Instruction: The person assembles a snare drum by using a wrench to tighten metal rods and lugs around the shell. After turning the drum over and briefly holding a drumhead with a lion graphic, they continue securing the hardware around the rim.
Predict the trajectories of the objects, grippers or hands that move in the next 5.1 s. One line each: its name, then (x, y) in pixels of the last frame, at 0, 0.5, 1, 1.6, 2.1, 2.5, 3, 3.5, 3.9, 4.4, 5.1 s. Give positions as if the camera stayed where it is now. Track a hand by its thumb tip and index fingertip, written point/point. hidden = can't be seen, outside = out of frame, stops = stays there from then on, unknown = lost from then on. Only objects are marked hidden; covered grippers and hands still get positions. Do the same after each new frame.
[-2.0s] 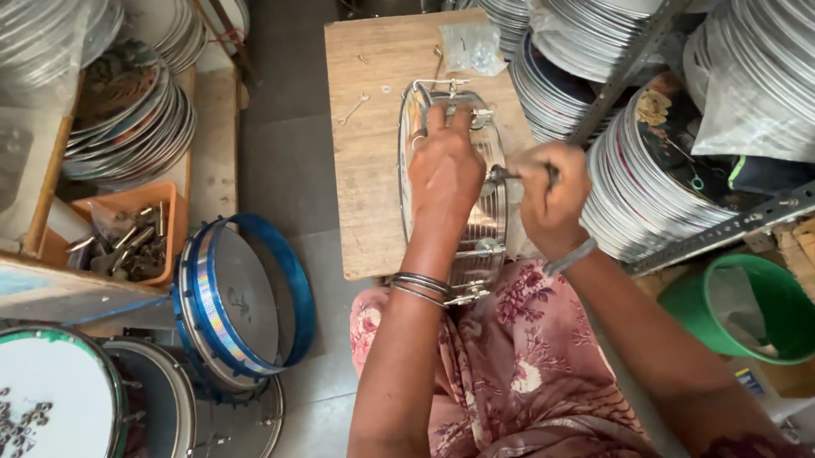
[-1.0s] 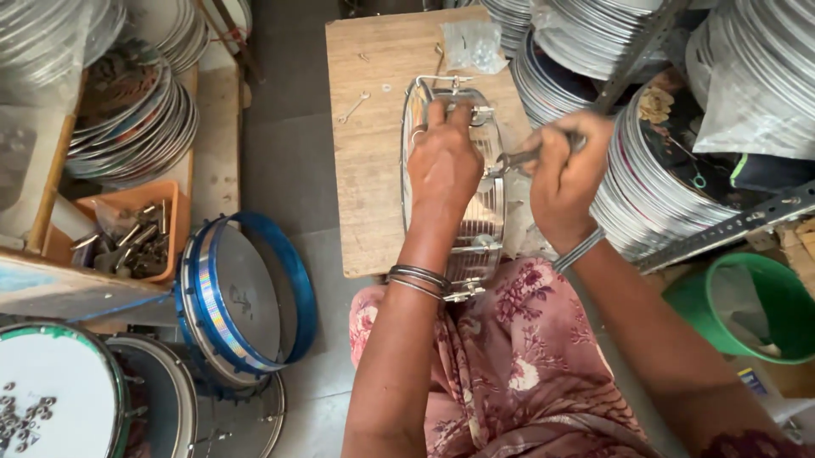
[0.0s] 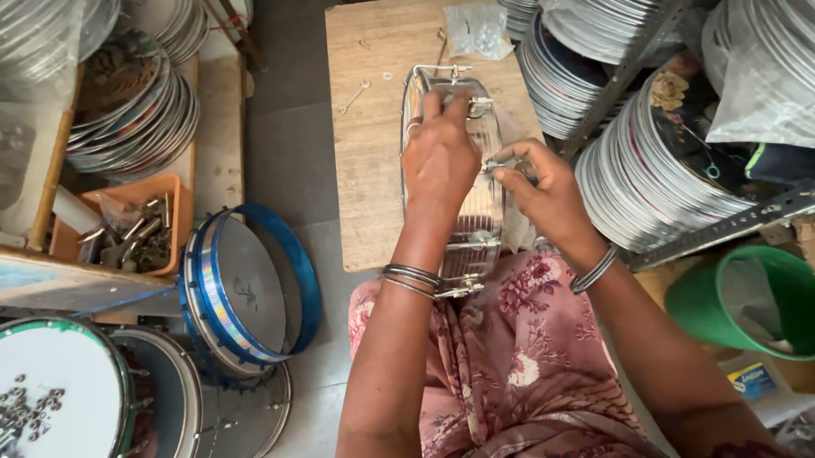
chrome snare drum: (456, 184) (455, 185) (469, 197) (469, 209) (450, 227) (460, 230) (456, 238) (439, 168) (432, 162) (442, 180) (446, 176)
left hand: (457, 136)/(465, 94) (458, 140)/(468, 99) (470, 157)/(484, 117) (462, 174)/(477, 131) (433, 140)/(434, 113) (445, 148)/(447, 122) (451, 161)/(437, 153) (430, 103)/(408, 101) (426, 140)/(399, 124) (431, 98)/(428, 85) (426, 108)/(434, 87)
right hand: (494, 172)/(496, 161) (493, 175)/(492, 168) (495, 132)/(490, 115) (493, 147)/(489, 135) (504, 137)/(498, 129) (478, 141)/(478, 128) (478, 157)/(472, 148) (459, 89)/(454, 85) (458, 146)/(454, 137) (487, 152)/(481, 146) (467, 127)/(465, 110)

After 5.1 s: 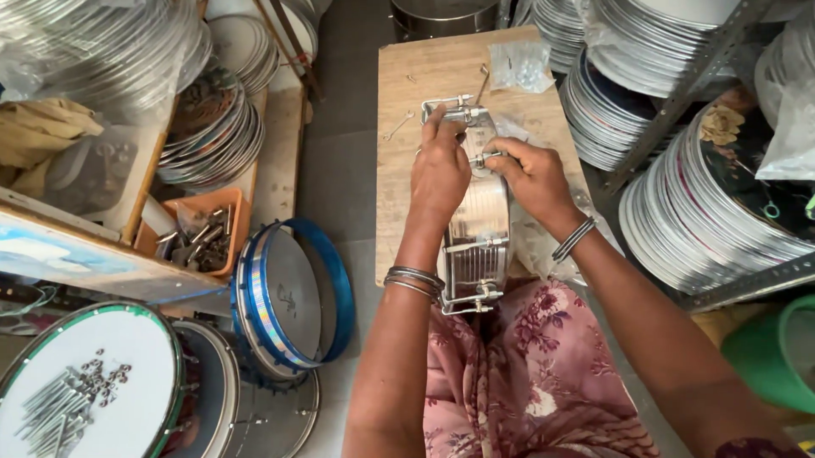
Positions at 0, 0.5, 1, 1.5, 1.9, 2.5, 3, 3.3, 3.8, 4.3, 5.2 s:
chrome snare drum: (469, 207) (473, 218) (473, 217) (460, 223) (457, 223) (456, 224) (457, 228) (468, 231) (474, 230) stops
steel wrench: hidden (490, 120) (489, 119) (525, 92) (483, 124) (475, 132) (469, 117) (495, 106) (521, 141) (500, 110) (520, 140)
left hand: (453, 146)/(461, 128) (473, 153)/(465, 118) (473, 153)/(471, 124) (447, 164)/(445, 131) (452, 166)/(444, 136) (450, 166)/(441, 139) (457, 168)/(443, 134) (472, 180)/(459, 141) (490, 178)/(480, 142) (495, 178)/(475, 134) (488, 176)/(476, 138)
right hand: (489, 164)/(488, 149) (492, 131)/(492, 115) (486, 127)/(487, 124) (529, 60)/(518, 48) (502, 98)/(499, 92) (492, 127)/(489, 120) (477, 97)/(474, 82) (496, 88)/(497, 58) (519, 129)/(525, 124) (504, 93)/(511, 76) (520, 139)/(531, 126)

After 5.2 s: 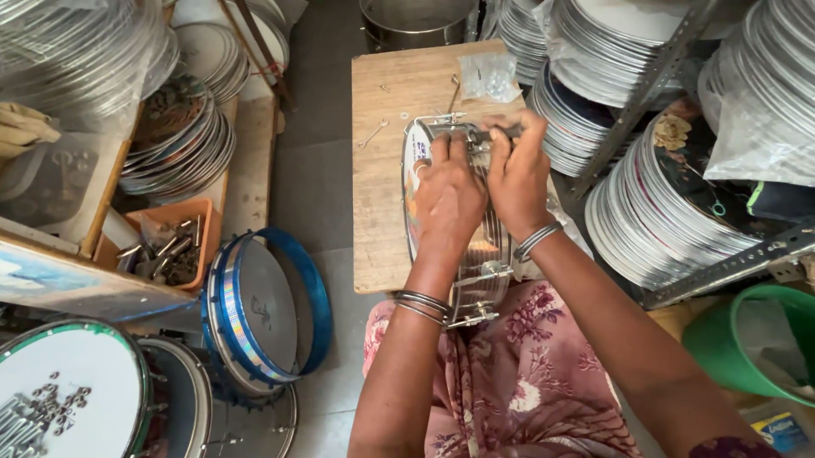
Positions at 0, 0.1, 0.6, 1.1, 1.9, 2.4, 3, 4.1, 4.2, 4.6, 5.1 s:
chrome snare drum: (458, 221) (458, 221) (459, 221) (467, 226) (467, 234) (458, 226) (449, 241) (440, 247) (431, 245) (437, 229) (413, 183)
steel wrench: (499, 132) (496, 128) (486, 109) (517, 112) (483, 130) (495, 139) (494, 147) (449, 131) (424, 126) (432, 122) (440, 119)
left hand: (469, 169)/(456, 132) (470, 169)/(457, 134) (474, 178)/(465, 135) (474, 181)/(467, 142) (465, 206)/(471, 161) (457, 189)/(456, 150) (447, 222)/(444, 168) (438, 309)/(398, 269) (420, 309)/(392, 269) (430, 294)/(405, 253) (421, 271)/(394, 234)
right hand: (499, 132)/(509, 119) (499, 125)/(511, 107) (485, 96)/(490, 66) (517, 89)/(532, 72) (483, 109)/(480, 103) (497, 125)/(512, 114) (487, 124)/(481, 112) (434, 163)/(440, 160) (427, 164)/(436, 159) (444, 149)/(446, 139) (425, 153)/(428, 137)

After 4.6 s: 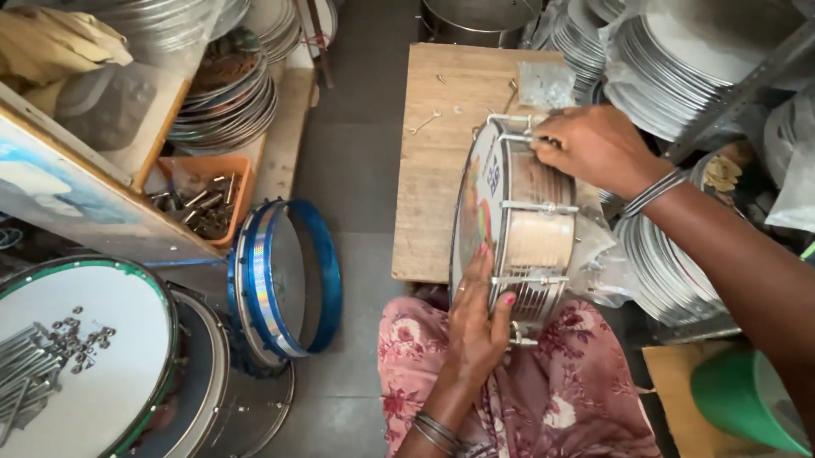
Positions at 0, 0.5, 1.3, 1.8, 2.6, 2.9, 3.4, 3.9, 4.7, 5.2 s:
chrome snare drum: (520, 229) (490, 178) (498, 192) (501, 189) (504, 193) (500, 197) (509, 178) (506, 188) (522, 215) (524, 207)
left hand: (504, 294)/(485, 248) (482, 269)/(460, 227) (500, 122)/(502, 94) (492, 126)/(495, 97) (501, 121)/(505, 96) (493, 130)/(498, 104) (511, 116)/(508, 88) (505, 125)/(494, 87) (530, 173)/(547, 145) (533, 172)/(551, 140)
right hand: (539, 149)/(539, 139) (510, 150)/(513, 134) (548, 167)/(538, 160) (528, 170)/(529, 162) (547, 153)/(541, 156) (538, 118)/(535, 107) (544, 102)/(540, 95) (533, 111)/(530, 103) (551, 128)/(544, 128) (550, 119)/(544, 126)

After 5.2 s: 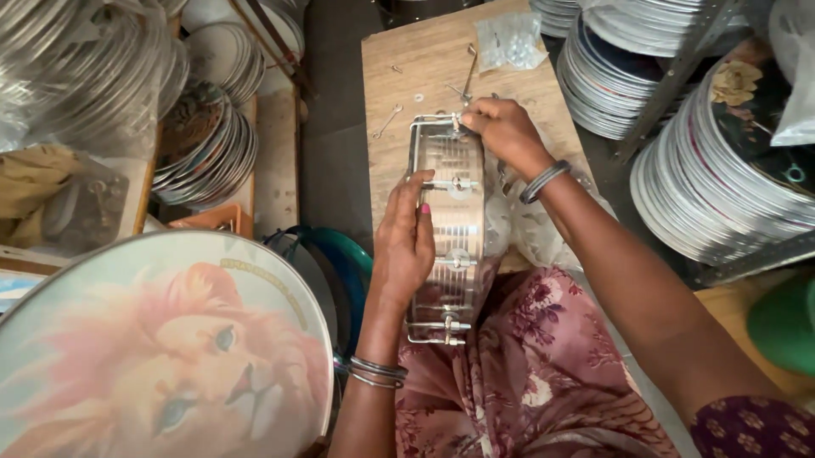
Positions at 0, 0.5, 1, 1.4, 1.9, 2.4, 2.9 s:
chrome snare drum: (447, 229) (448, 242) (451, 254) (453, 261) (431, 244) (430, 214) (419, 223)
left hand: (422, 205)/(426, 170) (421, 232)/(426, 196) (428, 243)/(401, 197) (440, 186)/(431, 160) (412, 164)/(403, 156) (410, 173)/(388, 161) (412, 159)/(400, 130)
right hand: (465, 118)/(466, 125) (465, 130)/(465, 138) (470, 154)/(467, 152) (470, 173)/(468, 166) (446, 156)/(443, 147) (454, 191)/(448, 178) (444, 156)/(442, 138)

